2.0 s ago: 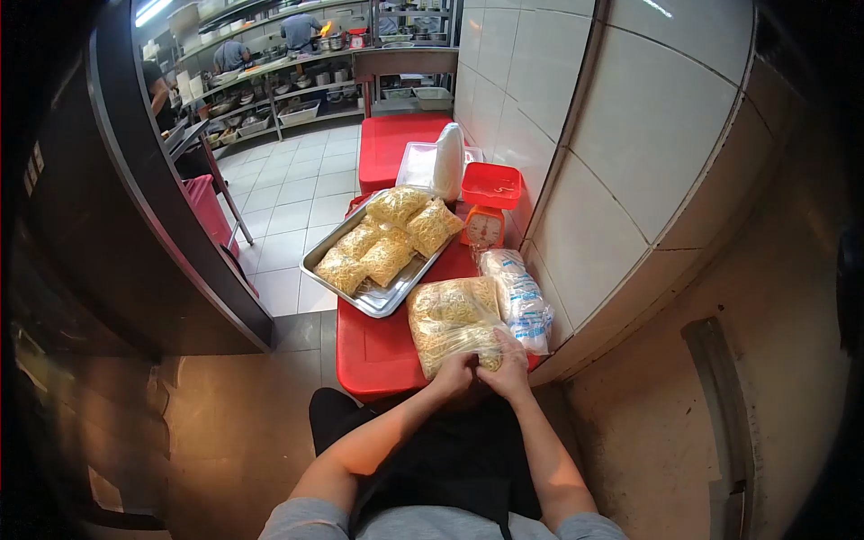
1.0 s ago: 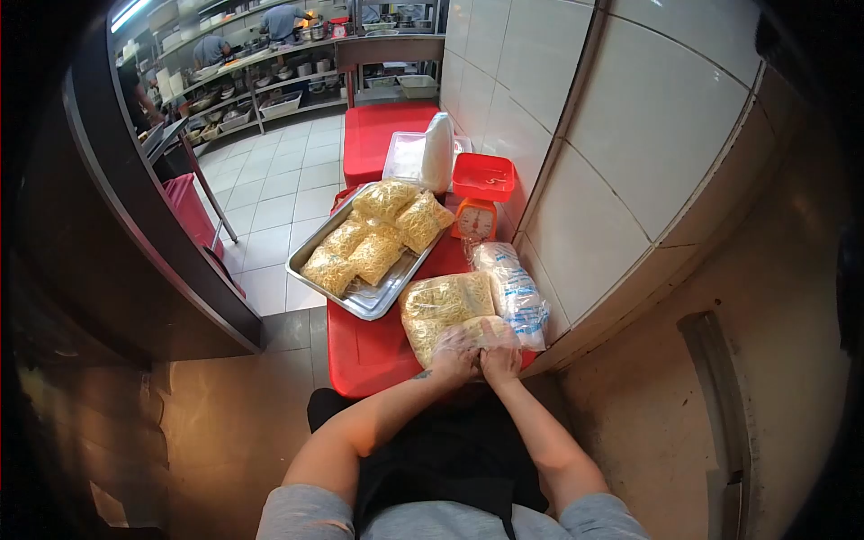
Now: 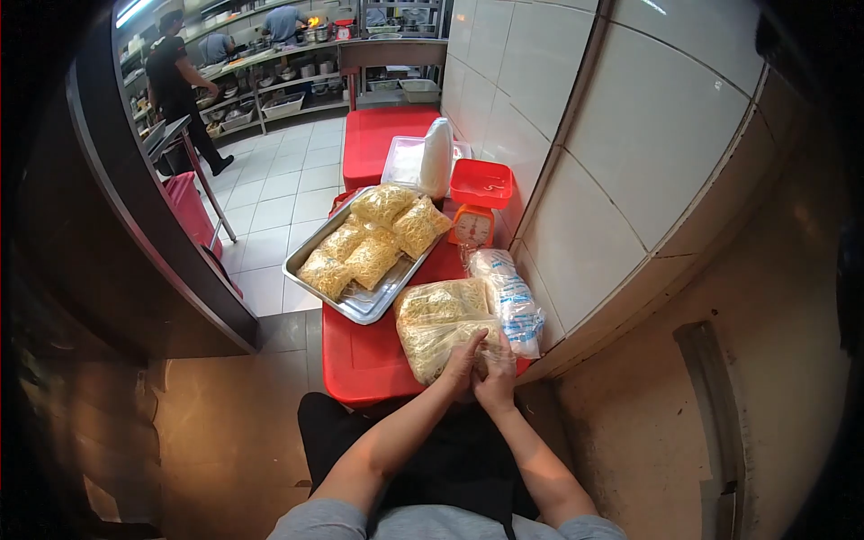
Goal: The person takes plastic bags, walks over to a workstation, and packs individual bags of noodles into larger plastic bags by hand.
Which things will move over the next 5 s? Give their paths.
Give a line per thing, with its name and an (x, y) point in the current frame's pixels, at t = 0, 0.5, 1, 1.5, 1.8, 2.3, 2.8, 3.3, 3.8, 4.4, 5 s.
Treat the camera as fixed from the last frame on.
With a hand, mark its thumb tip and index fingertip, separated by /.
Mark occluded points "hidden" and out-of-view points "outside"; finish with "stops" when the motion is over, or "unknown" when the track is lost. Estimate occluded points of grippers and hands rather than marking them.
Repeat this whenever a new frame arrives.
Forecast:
large clear plastic bag of noodle packs: (448, 325) (449, 324) (447, 322) (449, 325) (447, 327) (448, 327) (448, 332) (448, 340) (443, 345) (441, 337) (443, 338)
left hand: (484, 332)/(490, 335) (484, 367)/(483, 353) (480, 364)/(476, 343) (473, 382)/(477, 363) (505, 359)/(510, 342) (511, 370)/(506, 360) (509, 389)/(512, 383) (488, 391)/(497, 383) (425, 419)/(422, 422) (329, 257)/(316, 246) (356, 281)/(336, 256)
right hand: (478, 364)/(483, 342) (483, 339)/(503, 324) (485, 363)/(475, 342) (472, 368)/(466, 346) (478, 375)/(480, 354) (464, 386)/(474, 352) (464, 359)/(470, 332) (472, 379)/(474, 354) (444, 362)/(444, 334) (416, 355)/(424, 325) (417, 354)/(424, 324)

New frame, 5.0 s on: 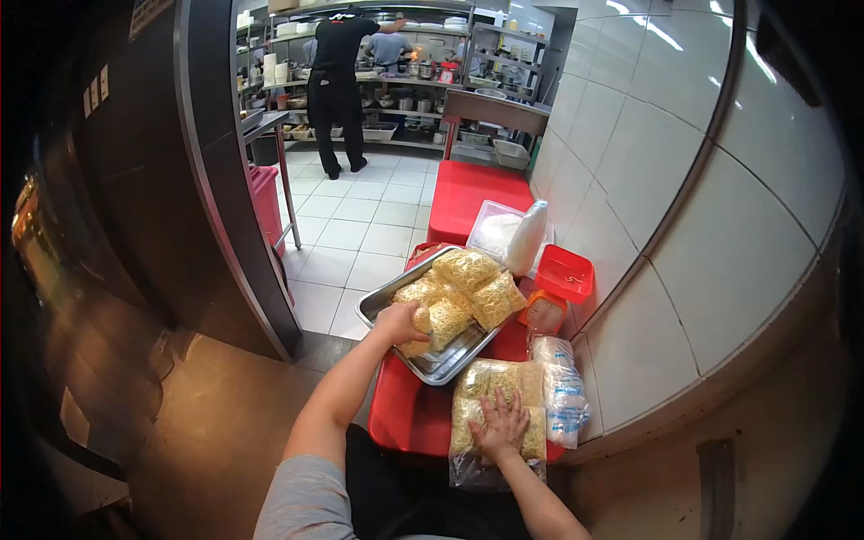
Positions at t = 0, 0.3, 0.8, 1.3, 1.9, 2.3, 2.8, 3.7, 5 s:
large clear plastic bag of noodle packs: (498, 414) (507, 427) (507, 427) (507, 427) (507, 427) (506, 432) (507, 433) (507, 429) (506, 413)
small bag of yellow noodles: (413, 331) (464, 382) (477, 417) (465, 443) (536, 504) (481, 519) (488, 522) (501, 484) (492, 420)
left hand: (430, 340)/(416, 310) (482, 392)/(465, 358) (460, 383)/(475, 388) (479, 422)/(492, 413) (480, 499)/(491, 490) (479, 481)/(496, 466) (487, 479)/(490, 469) (477, 470)/(495, 454) (502, 466)/(496, 461)
right hand: (469, 423)/(483, 397) (467, 410)/(493, 369) (483, 419)/(492, 397) (489, 442)/(477, 413) (541, 505)/(567, 474) (493, 531)/(498, 501) (508, 529)/(491, 509) (511, 494)/(509, 474) (490, 443)/(495, 418)

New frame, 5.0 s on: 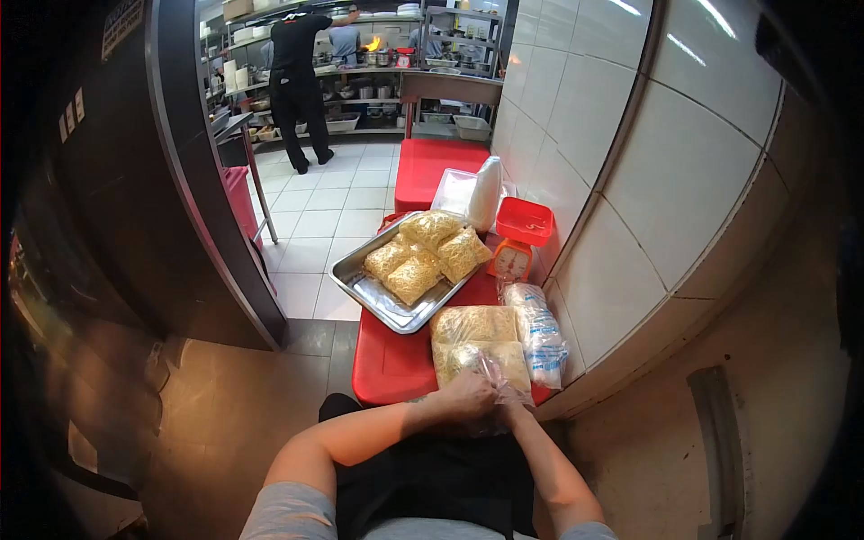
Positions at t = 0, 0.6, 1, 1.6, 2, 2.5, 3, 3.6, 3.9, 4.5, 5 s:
small bag of yellow noodles: (471, 366) (470, 347) (474, 354) (467, 374) (468, 368) (471, 361) stops
small bag of yellow noodles: (462, 255) (462, 255) (462, 255) (462, 255) (462, 255) (462, 255) (468, 248) (435, 248) (482, 330) (542, 465) (521, 403)
left hand: (484, 405)/(478, 401) (492, 409)/(491, 405) (501, 393)/(501, 381) (494, 347)/(499, 345) (482, 358)/(485, 338) (448, 284)/(436, 272) (470, 267)/(451, 247) (442, 274)/(430, 255) (487, 360)/(468, 330) (521, 405)/(541, 380) (526, 397)/(525, 393)
right hand: (473, 390)/(473, 362) (460, 368)/(479, 335) (451, 387)/(472, 352) (455, 403)/(471, 360) (479, 395)/(493, 357) (464, 416)/(491, 378) (468, 405)/(486, 378) (494, 441)/(478, 418) (471, 357)/(523, 313) (561, 461)/(568, 442) (520, 398)/(521, 392)

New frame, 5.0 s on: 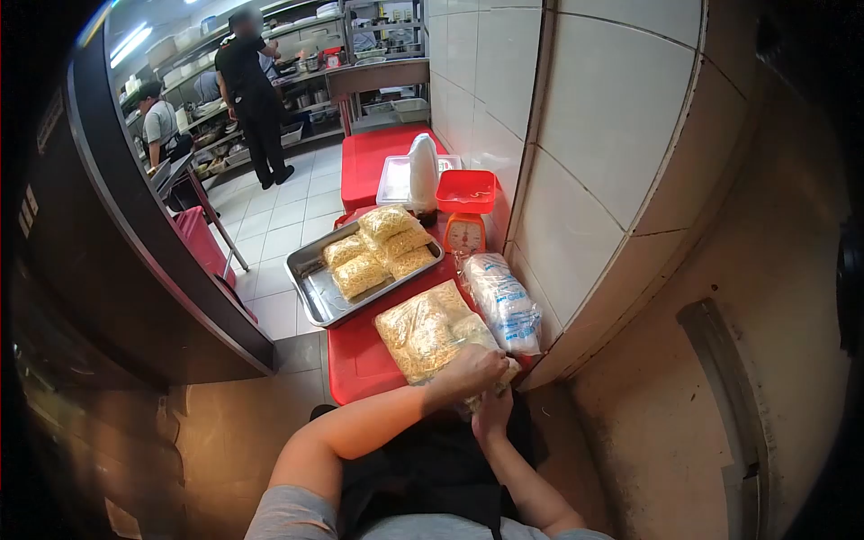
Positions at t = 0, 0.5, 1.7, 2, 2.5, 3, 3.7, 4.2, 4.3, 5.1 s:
small bag of yellow noodles: (491, 379) (483, 361) (486, 355) (489, 354) (467, 332) (467, 327) (453, 340) (457, 340) (455, 341) (452, 324)
left hand: (495, 372)/(493, 369) (504, 362)/(501, 359) (472, 343)/(466, 318) (508, 333)/(501, 327) (574, 370)/(578, 372) (404, 313)/(411, 304) (430, 338)/(425, 319) (489, 329)/(481, 314) (484, 325)/(477, 317) (500, 323)/(500, 319)
right hand: (489, 374)/(492, 367) (498, 346)/(486, 344) (494, 356)/(495, 344) (498, 344)/(498, 335) (468, 322)/(464, 314) (476, 325)/(465, 317) (466, 330)/(459, 320) (475, 330)/(475, 316) (478, 331)/(485, 322) (476, 321)/(477, 310)

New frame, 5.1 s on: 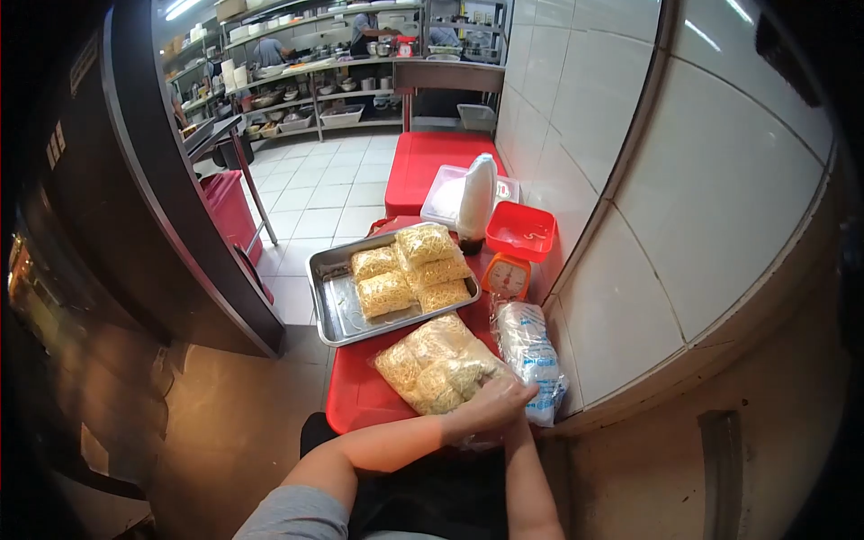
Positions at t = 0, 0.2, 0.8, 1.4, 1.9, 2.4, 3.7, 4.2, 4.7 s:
large clear plastic bag of noodle packs: (440, 369) (442, 370) (440, 371) (434, 378) (438, 376) (437, 381) (442, 387) (443, 380) (439, 388)
small bag of yellow noodles: (471, 379) (471, 380) (469, 378) (471, 382) (466, 382) (462, 382) (465, 399) (468, 391) (459, 408)
left hand: (522, 397)/(523, 393) (524, 405)/(530, 397) (510, 402)/(511, 392) (493, 404)/(483, 388) (514, 399)/(512, 392) (510, 426)/(508, 428) (471, 360)/(477, 350) (484, 375)/(481, 346) (483, 484)/(487, 451)
right hand: (497, 380)/(501, 368) (493, 383)/(499, 368) (486, 398)/(501, 379) (492, 416)/(492, 410) (466, 407)/(464, 379) (465, 419)/(467, 387) (481, 421)/(478, 391) (483, 403)/(474, 376) (513, 440)/(512, 425)

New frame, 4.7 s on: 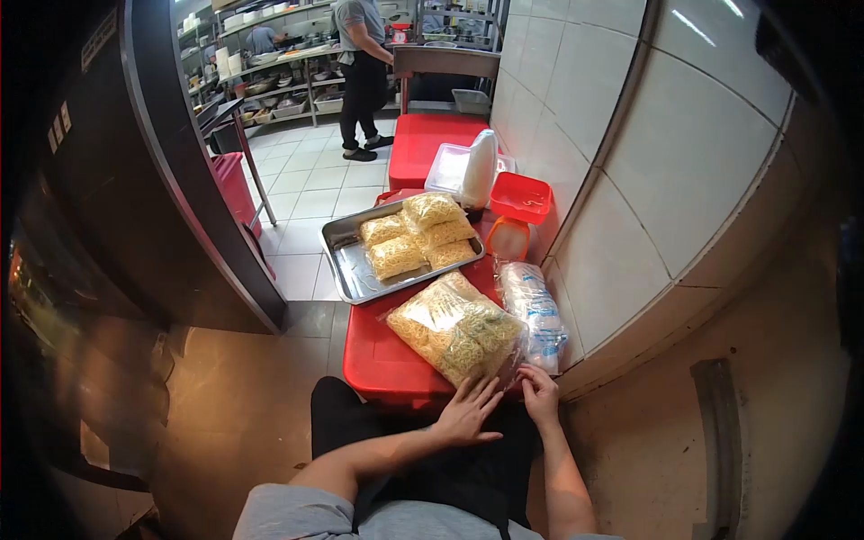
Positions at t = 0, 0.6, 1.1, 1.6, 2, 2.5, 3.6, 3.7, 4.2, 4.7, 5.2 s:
large clear plastic bag of noodle packs: (456, 331) (449, 349) (452, 354) (450, 347) (448, 347) (455, 348) stops
small bag of yellow noodles: hidden hidden hidden hidden hidden (447, 350) (447, 350) (447, 350) (446, 346) (445, 347) (485, 419)
small bag of yellow noodles: (482, 340) (482, 340) (482, 340) (468, 350) (470, 360) (499, 427) (397, 281) (377, 250) (360, 273) stops
left hand: (499, 427)/(501, 393) (443, 414)/(446, 411) (439, 414)/(439, 410) (439, 404)/(440, 391) (463, 374)/(463, 351) (482, 464)/(480, 396) (389, 288)/(385, 277) (366, 248)/(365, 246) (392, 310)/(374, 285) (435, 372)/(461, 375) (429, 373)/(449, 378)
right hand: (524, 383)/(522, 368) (516, 373)/(518, 369) (474, 416)/(473, 411) (484, 351)/(484, 324) (488, 380)/(485, 372) (520, 425)/(516, 397) (529, 380)/(518, 364) (506, 416)/(495, 412) (433, 372)/(468, 337) (445, 367)/(463, 335) (496, 434)/(502, 412)

